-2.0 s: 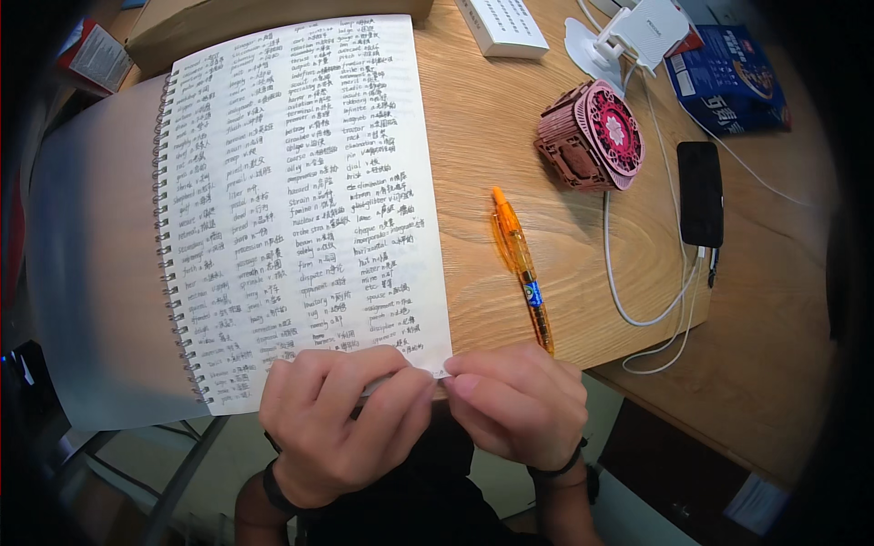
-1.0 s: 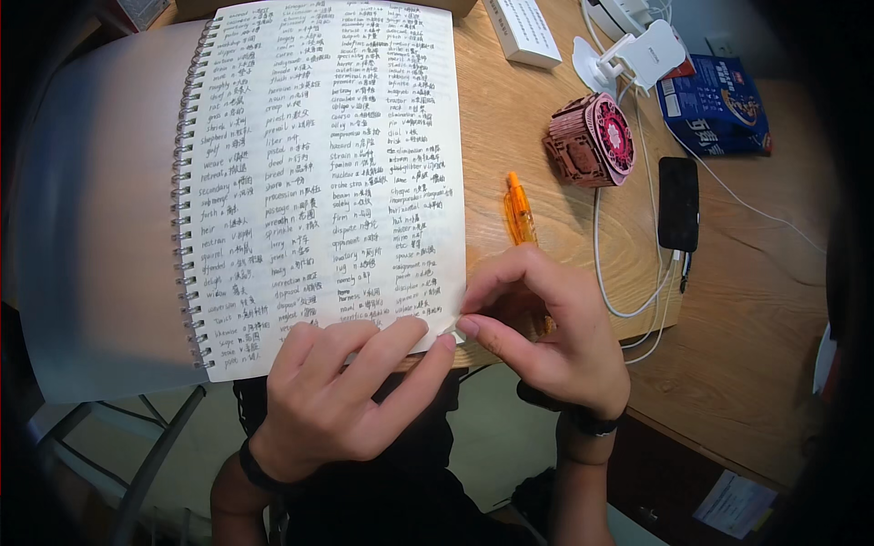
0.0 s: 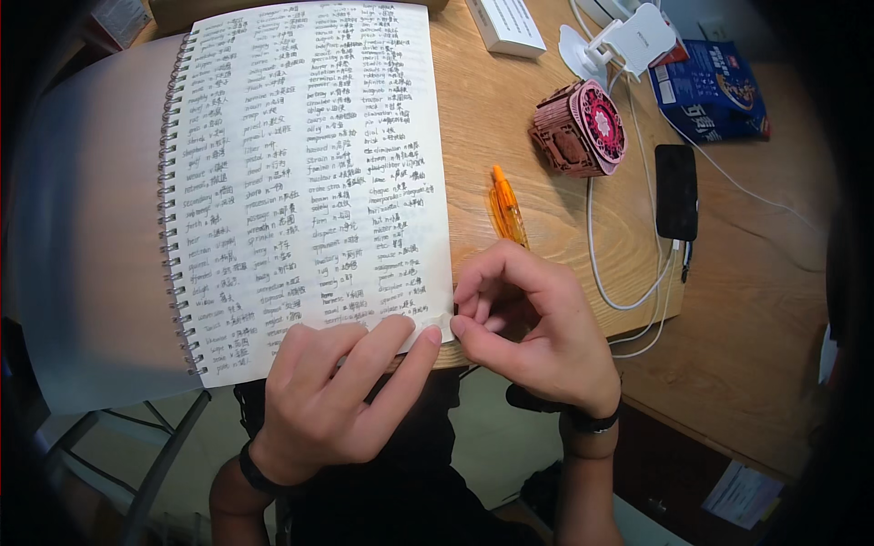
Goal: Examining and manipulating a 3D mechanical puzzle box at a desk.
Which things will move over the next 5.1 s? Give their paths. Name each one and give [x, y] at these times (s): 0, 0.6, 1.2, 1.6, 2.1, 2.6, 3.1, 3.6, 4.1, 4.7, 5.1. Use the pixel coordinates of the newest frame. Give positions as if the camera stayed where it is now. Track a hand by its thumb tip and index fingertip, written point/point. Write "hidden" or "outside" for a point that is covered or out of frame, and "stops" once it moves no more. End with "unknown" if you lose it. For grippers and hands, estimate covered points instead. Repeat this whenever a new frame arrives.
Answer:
spiral notebook with translucent cover: [296, 188] [295, 189] [296, 190] [294, 189] [286, 174] [302, 168] [291, 218] [132, 195] [331, 203] hidden hidden
small white paper scrap: [448, 332] [434, 338] [417, 345] [429, 356] [548, 323] [509, 242] [452, 147] [395, 69] stops
left hand: [390, 361]/[426, 335] [390, 360]/[407, 341] [395, 360]/[416, 338] [393, 363]/[412, 341] [185, 421]/[209, 390] [223, 385]/[177, 360] [282, 361]/[290, 334] [151, 430]/[138, 372] [307, 538]/[290, 414] [430, 324]/[465, 283] [327, 272]/[331, 244]
right hand: [460, 324]/[461, 297] [462, 347]/[444, 323] [456, 365]/[451, 354] [464, 373]/[468, 378] [511, 321]/[549, 319] [516, 274]/[535, 272] [504, 276]/[518, 272] [402, 351]/[401, 308] [546, 370]/[621, 388] unknown

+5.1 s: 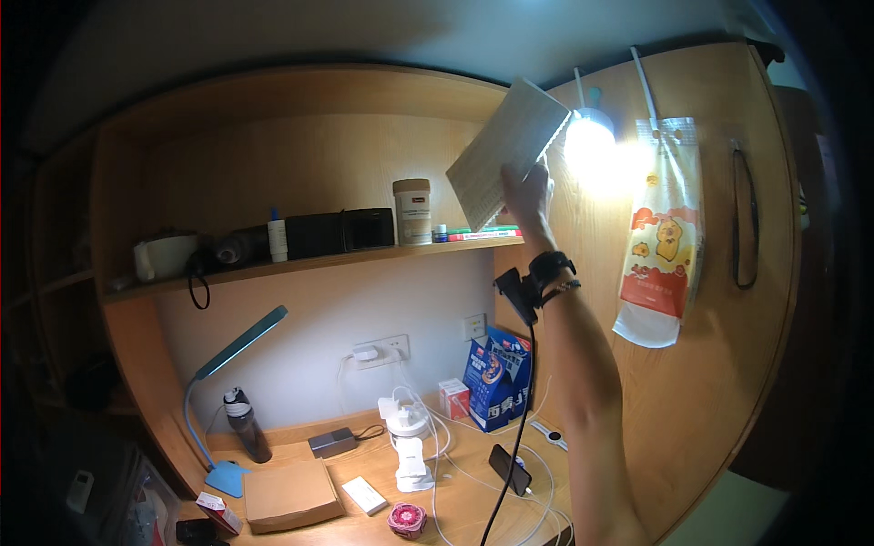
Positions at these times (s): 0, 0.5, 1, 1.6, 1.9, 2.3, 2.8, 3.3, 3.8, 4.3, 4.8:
spiral notebook with translucent cover: [505, 153] [504, 211] [483, 227] hidden hidden hidden hidden hidden hidden hidden hidden
right hand: [504, 165]/[522, 151] [506, 192]/[507, 201] [494, 222]/[512, 225] [427, 541]/[418, 534] outside outside outside outside outside outside outside

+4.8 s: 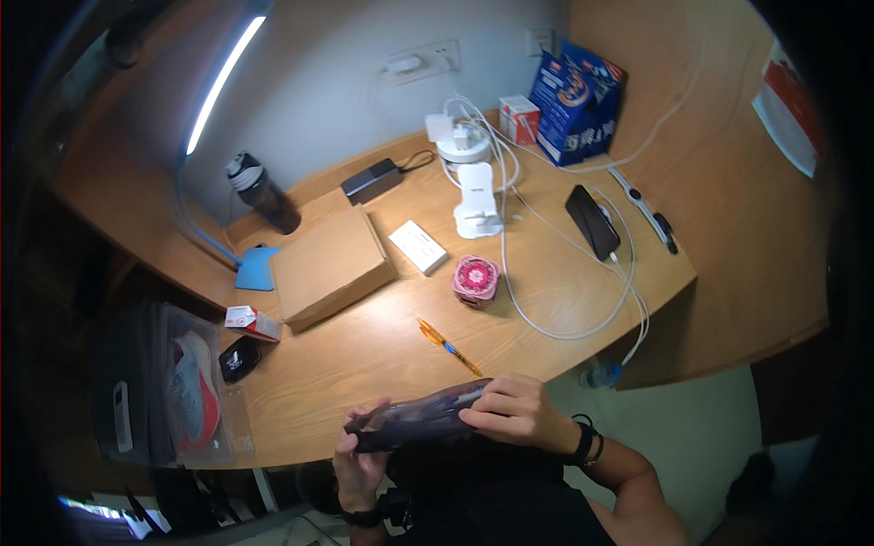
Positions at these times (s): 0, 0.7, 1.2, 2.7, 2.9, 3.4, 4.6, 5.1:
black mesh pencil case: [423, 418] [444, 416] [705, 4] outside outside hidden hidden hidden
pink mechanical puzzle box: [475, 281] [475, 281] [475, 281] [475, 281] [475, 281] [475, 281] [437, 376] [403, 407]
small white carton: [418, 247] [418, 247] [418, 247] [418, 247] [418, 247] [409, 229] stops
left hand: [341, 427]/[362, 410] [368, 463]/[330, 410] [401, 404]/[382, 376] [390, 419]/[385, 411] [396, 413]/[391, 405] [398, 404]/[394, 395] [443, 446]/[387, 389] [436, 425]/[377, 388]
right hand: [474, 422]/[468, 417] [490, 348]/[465, 307] [747, 55]/[741, 50] [486, 100]/[477, 87] [444, 252]/[448, 239] [429, 257]/[434, 235] [443, 410]/[441, 337] [430, 412]/[431, 360]

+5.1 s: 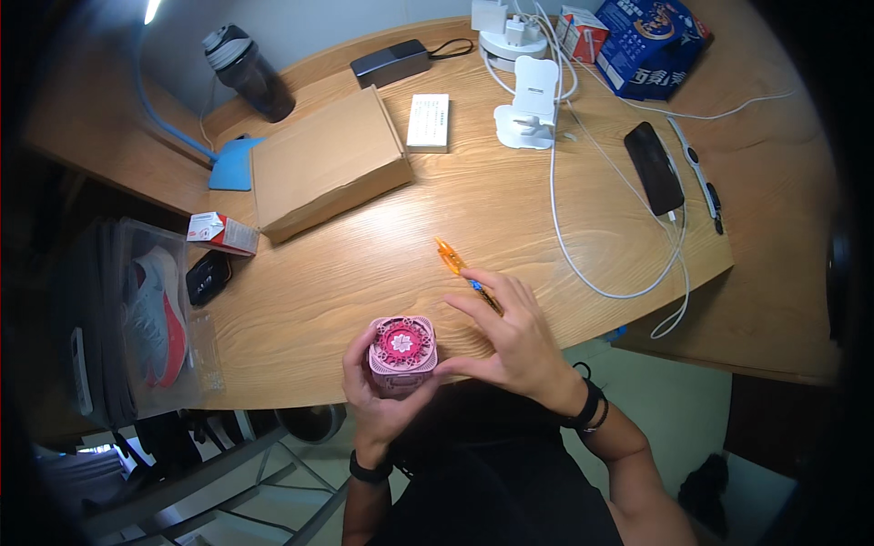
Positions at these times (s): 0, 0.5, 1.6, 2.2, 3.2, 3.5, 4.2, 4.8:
pink mechanical puzzle box: [403, 355] [404, 355] [389, 357] [393, 344] [387, 338] stops
small white paper scrap: [571, 136] [571, 136] [567, 137] [541, 179] [440, 386] [435, 388] [433, 391] [423, 390]
left hand: [441, 380]/[371, 326] [445, 377]/[352, 330] [429, 366]/[348, 335] [428, 352]/[358, 325] [461, 402]/[454, 393] [456, 399]/[446, 387] [449, 406]/[443, 393] [449, 405]/[437, 390]
right hand: [440, 368]/[447, 299] [438, 379]/[439, 313] [572, 135]/[575, 131] [546, 177]/[546, 179] [469, 391]/[462, 379] [466, 400]/[456, 383] [461, 399]/[458, 385] [455, 397]/[452, 385]

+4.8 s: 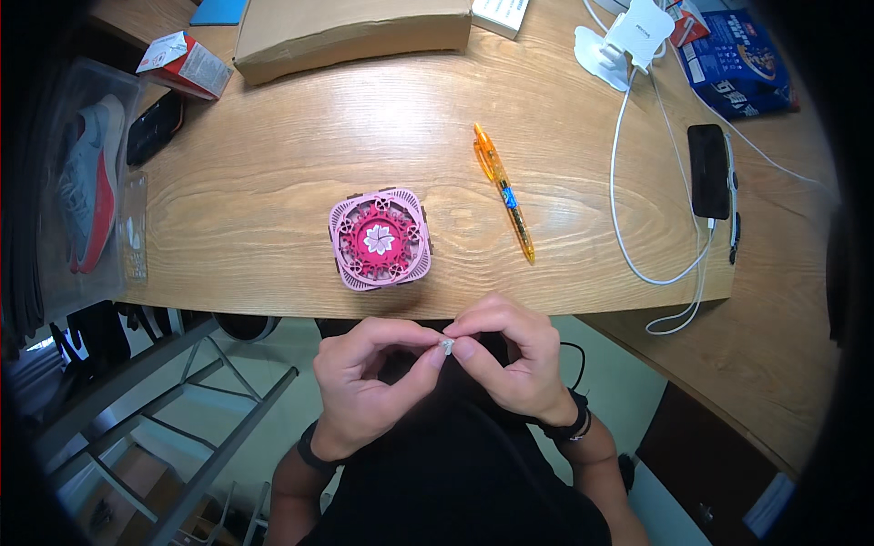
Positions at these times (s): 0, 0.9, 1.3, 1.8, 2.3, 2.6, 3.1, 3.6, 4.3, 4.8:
wooden desk drawer: hidden hidden hidden hidden hidden hidden [371, 354] [386, 421] [394, 461] [393, 459]
left hand: [440, 352]/[429, 329] [442, 351]/[437, 327] [441, 345]/[435, 328] [438, 345]/[421, 334] [480, 389]/[490, 386] [533, 480]/[552, 476] [522, 530]/[535, 535] [475, 502]/[490, 502] outside outside
right hand: [449, 343]/[450, 327] [456, 347]/[454, 333] [452, 346]/[453, 333] [452, 341]/[449, 327] [469, 346]/[463, 333] [490, 279]/[480, 271] [513, 257]/[508, 245] [508, 332]/[503, 320] [514, 366]/[507, 365] [524, 362]/[508, 359]

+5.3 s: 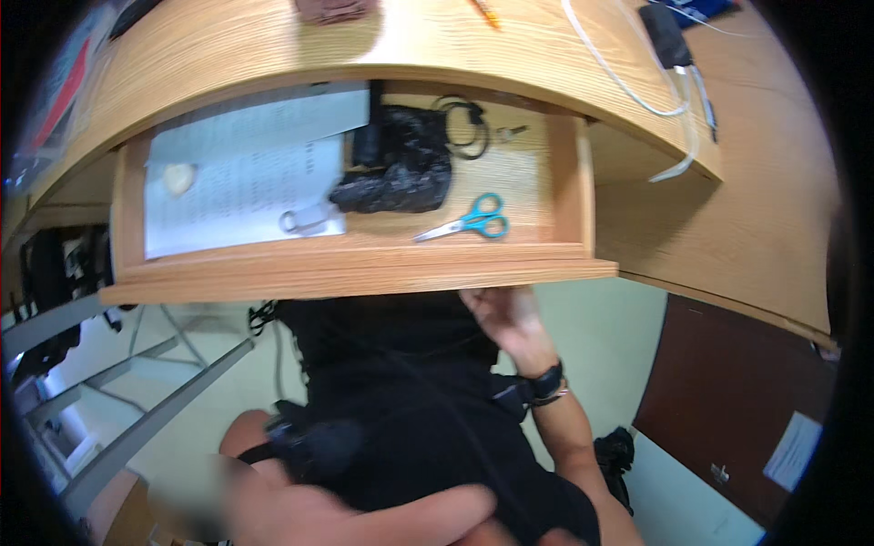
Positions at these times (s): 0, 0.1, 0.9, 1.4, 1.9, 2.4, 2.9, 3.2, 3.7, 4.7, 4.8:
pink mechanical puzzle box: [336, 10] [336, 10] [336, 10] [336, 10] [336, 10] [336, 10] [294, 14] [297, 36] [321, 63] [311, 86] [334, 98]
small white paper scrap: hidden hidden hidden [349, 114] [346, 107] [374, 61] [397, 29] outside outside hidden hidden
wooden desk drawer: [362, 273] [286, 281] [269, 111] hidden hidden hidden hidden hidden hidden hidden hidden
left hand: outside [582, 532]/[656, 513] [388, 191]/[422, 150] [344, 138]/[343, 105] [334, 141]/[291, 84] [320, 104]/[314, 76] [329, 68]/outside [333, 84]/[248, 1] [367, 143]/[281, 42] [365, 143]/[280, 41] [382, 153]/[309, 39]
right hand: [490, 255]/[467, 254] [495, 244]/[470, 243] [482, 176]/[458, 175] [478, 146]/[453, 145] [383, 178]/[378, 146] [377, 82]/[378, 65] [405, 46]/[413, 22] [361, 57]/outside [267, 127]/outside [498, 132]/[511, 91] [501, 146]/[505, 116]

